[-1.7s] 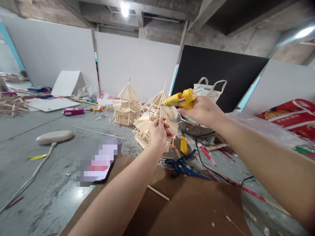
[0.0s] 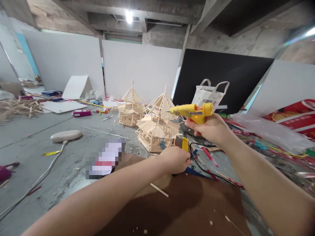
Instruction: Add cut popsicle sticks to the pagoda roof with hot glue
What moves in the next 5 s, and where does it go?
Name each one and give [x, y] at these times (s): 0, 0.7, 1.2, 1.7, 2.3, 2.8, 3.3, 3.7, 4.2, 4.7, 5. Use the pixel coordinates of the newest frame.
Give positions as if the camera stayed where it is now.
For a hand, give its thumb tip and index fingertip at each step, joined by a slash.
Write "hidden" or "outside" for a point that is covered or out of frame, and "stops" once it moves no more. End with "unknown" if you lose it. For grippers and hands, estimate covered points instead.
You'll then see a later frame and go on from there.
yellow hot glue gun: [194, 112] [203, 143] [199, 145] [216, 145] [220, 155] [222, 153] [225, 152] stops
wooden stick: hidden hidden hidden hidden hidden hidden [174, 146] [185, 146] [159, 122] stops
left hand: [192, 161]/[185, 164] [158, 187]/[157, 182] [160, 164]/[159, 166] [160, 156]/[158, 157] [155, 155]/[157, 158] [154, 157]/[160, 152] [163, 153]/[161, 156] [177, 156]/[177, 163] [161, 132]/[163, 135] [163, 130]/[165, 135] [164, 129]/[167, 133]
right hand: [186, 124]/[188, 124] [196, 150]/[200, 153] [194, 152]/[197, 153] [213, 142]/[216, 147] [217, 149]/[221, 156] unknown

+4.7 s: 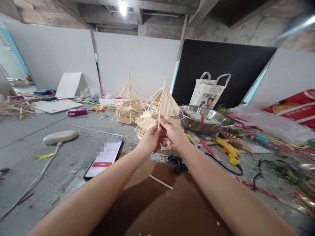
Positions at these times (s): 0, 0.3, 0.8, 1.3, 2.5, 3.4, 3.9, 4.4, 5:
blue cutting pliers: [178, 164] [178, 164] [178, 164] [178, 164] [178, 164] [186, 163] [190, 158] [219, 131] [210, 134]
wooden stick: [159, 118] [160, 118] [160, 119] [161, 119] [177, 149] [181, 141] [178, 138] [184, 139] [179, 140]
left hand: [163, 128]/[166, 132] [164, 127]/[167, 131] [165, 125]/[168, 132] [164, 125]/[167, 133] [178, 144]/[182, 152] [178, 146]/[177, 156] [174, 143]/[174, 153] [179, 145]/[183, 157] [176, 146]/[178, 157]
right hand: [159, 119]/[155, 123] [159, 119]/[156, 121] [160, 118]/[159, 120] [161, 117]/[159, 116] [177, 145]/[173, 143] [196, 166]/[195, 161] [206, 162]/[201, 161] [216, 147]/[217, 149] [204, 154]/[191, 135]

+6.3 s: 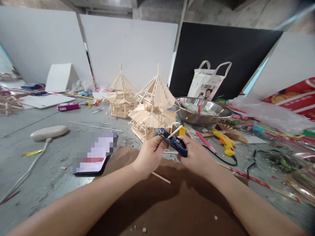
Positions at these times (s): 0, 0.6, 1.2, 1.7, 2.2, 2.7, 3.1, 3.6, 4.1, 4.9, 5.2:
blue cutting pliers: [175, 142] [174, 143] [174, 144] [175, 144] [174, 144] [174, 144] [175, 145] [176, 149] [176, 148] [177, 152] [179, 149]
wooden stick: [174, 133] [174, 134] [174, 134] [176, 135] [175, 135] [175, 135] [177, 136] [178, 141] [178, 138] [183, 152] [183, 146]
left hand: [168, 140]/[170, 147] [168, 142]/[170, 148] [169, 141]/[170, 149] [170, 142]/[168, 151] [169, 142]/[170, 149] [170, 143]/[169, 151] [172, 143]/[168, 152] [168, 149]/[166, 158] [169, 146]/[168, 155] [171, 155]/[167, 167] [175, 152]/[172, 164]
right hand: [181, 154]/[175, 145] [179, 155]/[178, 150] [179, 154]/[174, 146] [179, 155]/[176, 150] [178, 155]/[177, 152] [179, 155]/[176, 150] [180, 155]/[173, 148] [180, 158]/[173, 150] [179, 157]/[177, 152] [181, 160]/[172, 142] [183, 158]/[172, 142]

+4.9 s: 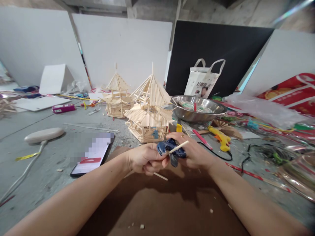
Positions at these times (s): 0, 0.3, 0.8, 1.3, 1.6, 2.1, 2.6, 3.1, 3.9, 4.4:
blue cutting pliers: [172, 149] [174, 146] [175, 145] [178, 154] stops
wooden stick: [177, 148] [177, 143] [175, 142] [173, 143] [168, 147] [169, 148] [169, 147] [171, 150] [175, 129] [158, 110]
short wooden stick offcut: hidden hidden hidden hidden hidden hidden hidden [165, 157] [155, 170] [155, 170]
left hand: [165, 152]/[162, 164] [169, 149]/[167, 161] [168, 148]/[165, 155] [166, 148]/[165, 157] [166, 148]/[164, 157] [168, 150]/[165, 159] [167, 148]/[165, 158] [166, 161]/[162, 167] [173, 137]/[174, 139] [159, 116]/[158, 122]
right hand: [177, 157]/[167, 140] [179, 155]/[168, 139] [180, 150]/[172, 139] [180, 141]/[175, 136] [171, 150]/[166, 146] [170, 150]/[172, 150] [170, 150]/[173, 151] [172, 150]/[169, 154] [173, 131]/[175, 133] [165, 112]/[165, 114]

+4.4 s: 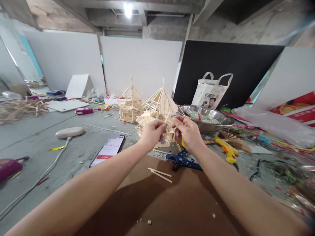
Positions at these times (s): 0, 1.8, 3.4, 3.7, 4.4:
yellow hot glue gun: [228, 149] [228, 149] [223, 132] [215, 135] [184, 100]
wooden stick: [167, 119] [159, 111] [156, 111] stops
left hand: [168, 124]/[166, 129] [157, 113]/[163, 115] [156, 115]/[159, 119] stops

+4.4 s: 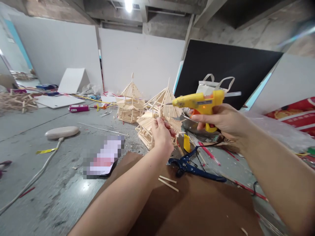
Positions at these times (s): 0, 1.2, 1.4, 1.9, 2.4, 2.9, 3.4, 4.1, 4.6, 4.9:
yellow hot glue gun: [202, 105] [183, 103] [183, 103] [184, 102] [183, 104] [182, 101] [184, 98] [187, 96] [187, 98] [186, 99]
right hand: [193, 117]/[193, 114] [179, 115]/[183, 109] [180, 115]/[183, 109] [180, 114]/[183, 109] [180, 116]/[181, 109] [179, 114]/[181, 106] [181, 111]/[183, 104] [182, 108]/[184, 102] [183, 109]/[186, 104] [182, 111]/[184, 105]

